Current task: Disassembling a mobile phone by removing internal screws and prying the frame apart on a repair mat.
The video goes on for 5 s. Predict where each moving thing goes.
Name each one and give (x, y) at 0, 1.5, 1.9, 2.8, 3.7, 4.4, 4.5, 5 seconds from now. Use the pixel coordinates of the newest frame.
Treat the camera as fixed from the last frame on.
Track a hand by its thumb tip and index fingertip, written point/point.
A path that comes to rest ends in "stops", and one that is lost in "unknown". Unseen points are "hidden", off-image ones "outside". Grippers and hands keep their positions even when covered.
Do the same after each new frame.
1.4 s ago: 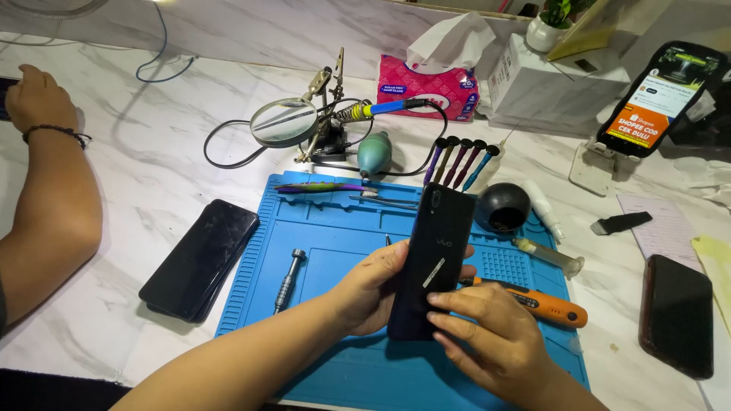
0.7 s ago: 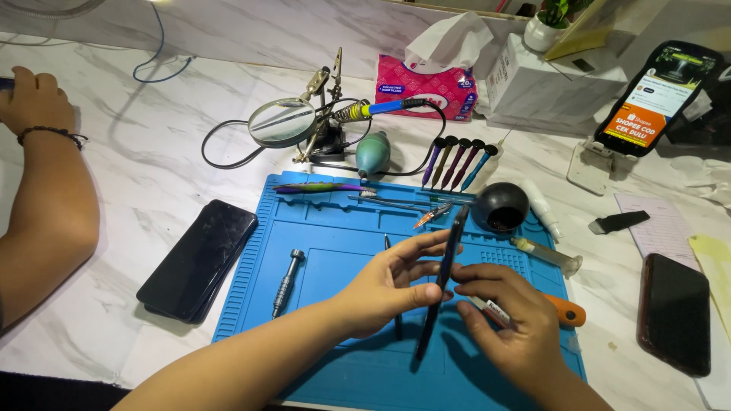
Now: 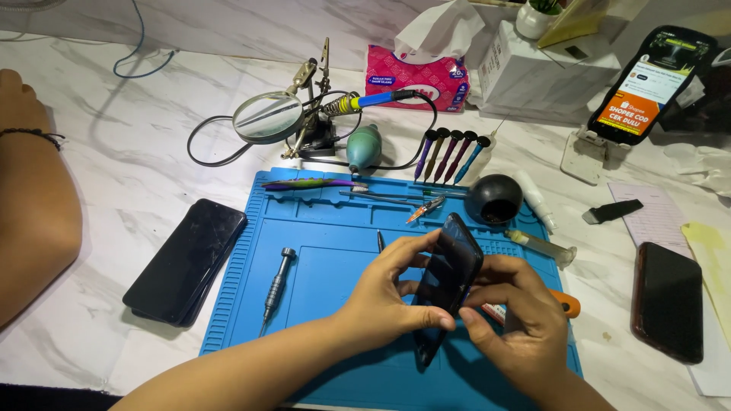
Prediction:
black Vivo smartphone: (447, 288) (443, 297) (451, 301) (456, 310) (426, 298) (403, 279) (400, 275) (398, 274)
left hand: (447, 323)/(441, 231) (455, 311)/(431, 282) (453, 333)/(439, 287) (450, 317)/(441, 288) (442, 291)/(423, 227) (403, 247)/(441, 252) (409, 247)/(435, 244) (407, 256)/(387, 203)
right hand: (462, 309)/(466, 304) (460, 264)/(440, 250) (463, 265)/(444, 255) (454, 272)/(432, 255) (436, 310)/(445, 253) (420, 326)/(417, 275) (421, 326)/(419, 277) (416, 342)/(412, 286)

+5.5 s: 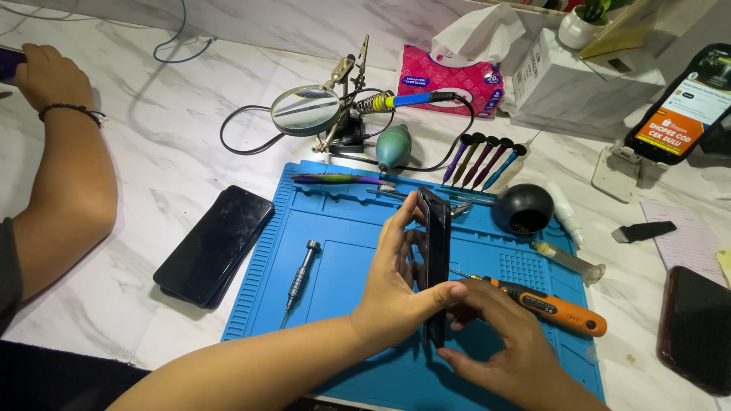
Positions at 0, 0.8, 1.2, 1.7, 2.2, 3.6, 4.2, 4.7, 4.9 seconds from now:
black Vivo smartphone: (435, 268) (442, 265) (385, 204) (320, 163) (398, 209) (430, 254) (432, 259) (425, 251) (422, 250)
flat metal opening tool with red and white label: hidden hidden (504, 312) (507, 314) (509, 315) (517, 291) (562, 316) (549, 298) (545, 305)
left hand: (459, 284)/(413, 194) (446, 274)/(411, 197) (385, 203)/(388, 159) (282, 142)/(343, 140) (405, 197)/(397, 177) (446, 240)/(409, 199) (447, 247)/(412, 224) (442, 240)/(405, 220) (442, 241)/(403, 220)
right hand: (439, 351)/(450, 282) (451, 341)/(457, 284) (512, 286)/(513, 259) (468, 313)/(479, 306) (530, 350)/(536, 340) (504, 305)/(496, 280) (494, 299)/(496, 289) (484, 282)/(480, 277) (483, 283)/(479, 275)

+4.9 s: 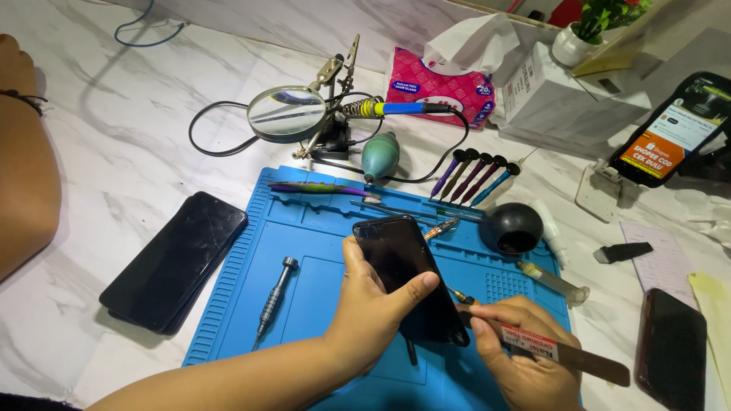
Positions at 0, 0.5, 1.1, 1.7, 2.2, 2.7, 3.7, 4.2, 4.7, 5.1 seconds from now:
black Vivo smartphone: (410, 281) (407, 280) (410, 284) (421, 298) (434, 306) (451, 334) (452, 338) (443, 332) (441, 326) (454, 324)
flat metal opening tool with red and white label: (540, 347) (533, 352) (540, 372) (524, 386) (555, 389) (572, 391) (576, 381) (572, 374) (563, 350) (542, 333)
left hand: (434, 274)/(390, 245) (428, 273)/(386, 251) (439, 289)/(391, 251) (452, 305)/(412, 265) (461, 326)/(427, 272) (471, 349)/(449, 282) (477, 351)/(451, 286) (478, 341)/(439, 283) (460, 319)/(437, 273) (457, 330)/(448, 292)
right hand: (474, 320)/(470, 309) (467, 318)/(463, 309) (471, 323)/(469, 317) (473, 329)/(472, 325) (487, 342)/(482, 339) (495, 337)/(494, 338) (497, 332)/(499, 329) (493, 321)/(496, 319) (495, 306)/(496, 301) (488, 292)/(488, 283)

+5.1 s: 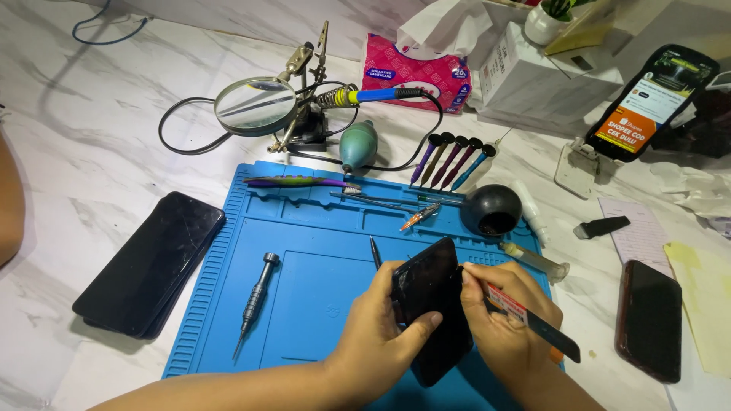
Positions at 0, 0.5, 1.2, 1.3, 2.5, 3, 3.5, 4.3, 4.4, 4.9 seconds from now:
black Vivo smartphone: (433, 308) (435, 310) (416, 317) (417, 314) (406, 302) (386, 281) (389, 283) stops
flat metal opening tool with red and white label: (517, 311) (534, 266) (540, 334) (535, 355) (516, 343) (463, 363) (501, 302) hidden hidden hidden
left hand: (436, 314)/(427, 276) (433, 302)/(424, 263) (444, 313)/(410, 273) (443, 309)/(411, 270) (429, 291)/(401, 265) (407, 262)/(378, 242) (401, 257)/(376, 240) (412, 278)/(366, 227) (411, 280)/(366, 225) (420, 286)/(355, 214)
right hand: (464, 274)/(464, 265) (474, 262)/(473, 256) (464, 305)/(467, 301) (464, 310)/(467, 303) (452, 302)/(456, 298) (436, 306)/(435, 300) (439, 298)/(436, 300) (443, 347)/(434, 341) (443, 346)/(433, 343) (439, 338)/(435, 345)

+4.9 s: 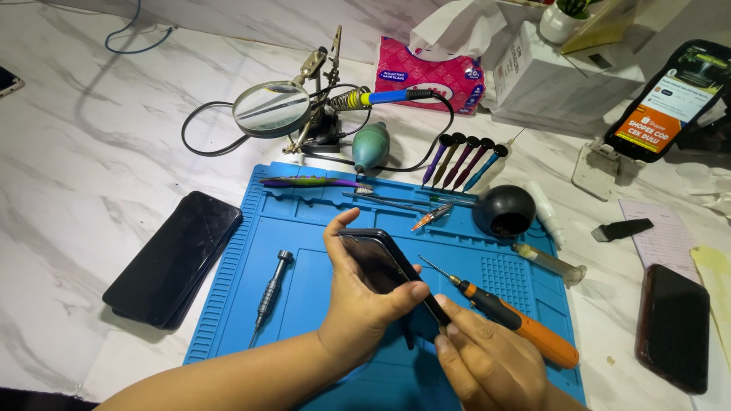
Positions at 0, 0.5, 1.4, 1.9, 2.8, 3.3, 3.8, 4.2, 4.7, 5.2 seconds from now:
black Vivo smartphone: (395, 285) (402, 278) (407, 291) (422, 305) (390, 277) (387, 270) (391, 273) (400, 281) (413, 281) (412, 283)
flat metal opening tool with red and white label: hidden (492, 369) (531, 360) (551, 356) (462, 362) (484, 356) (499, 347) (472, 366) (533, 317) (542, 332)
left hand: (423, 284)/(362, 214) (420, 281)/(366, 213) (420, 285)/(378, 224) (419, 289)/(392, 227) (424, 272)/(359, 236) (423, 269)/(352, 237) (426, 276)/(357, 240) (432, 281)/(374, 246) (436, 279)/(381, 237) (432, 281)/(382, 234)
right hand: (443, 336)/(439, 343) (455, 317)/(454, 310) (458, 326)/(461, 318) (466, 336)/(468, 328) (445, 315)/(438, 314) (443, 302)/(442, 298) (450, 300)/(451, 298) (443, 306)/(442, 302) (457, 293)/(463, 285) (463, 299)/(468, 289)

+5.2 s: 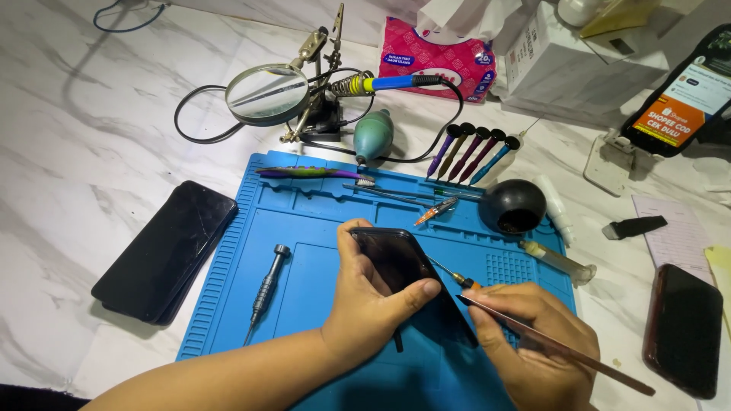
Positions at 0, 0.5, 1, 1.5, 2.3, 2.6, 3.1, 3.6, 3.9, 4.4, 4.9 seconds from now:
black Vivo smartphone: (412, 285) (405, 283) (401, 271) (399, 273) (401, 272) (400, 276) (402, 272) (433, 308) (434, 313) (439, 329) (437, 326)
flat metal opening tool with red and white label: (552, 344) (537, 355) (503, 345) (514, 351) (532, 303) (489, 366) (483, 359) (585, 298) (563, 319) (582, 346) (569, 350)
left hand: (434, 284)/(381, 231) (432, 282)/(376, 236) (425, 277)/(367, 240) (423, 277)/(364, 241) (423, 276)/(367, 237) (430, 287)/(370, 247) (432, 282)/(374, 246) (448, 302)/(411, 251) (445, 306)/(410, 260) (454, 310)/(423, 280) (455, 313)/(428, 283)
right hand: (467, 304)/(472, 293) (463, 310)/(466, 306) (454, 293)/(456, 293) (458, 296)/(462, 296) (460, 289)/(452, 279) (455, 303)/(460, 303) (452, 290)/(457, 297) (497, 289)/(495, 283) (490, 306)/(500, 286) (494, 317)/(497, 303) (489, 316)/(486, 303)

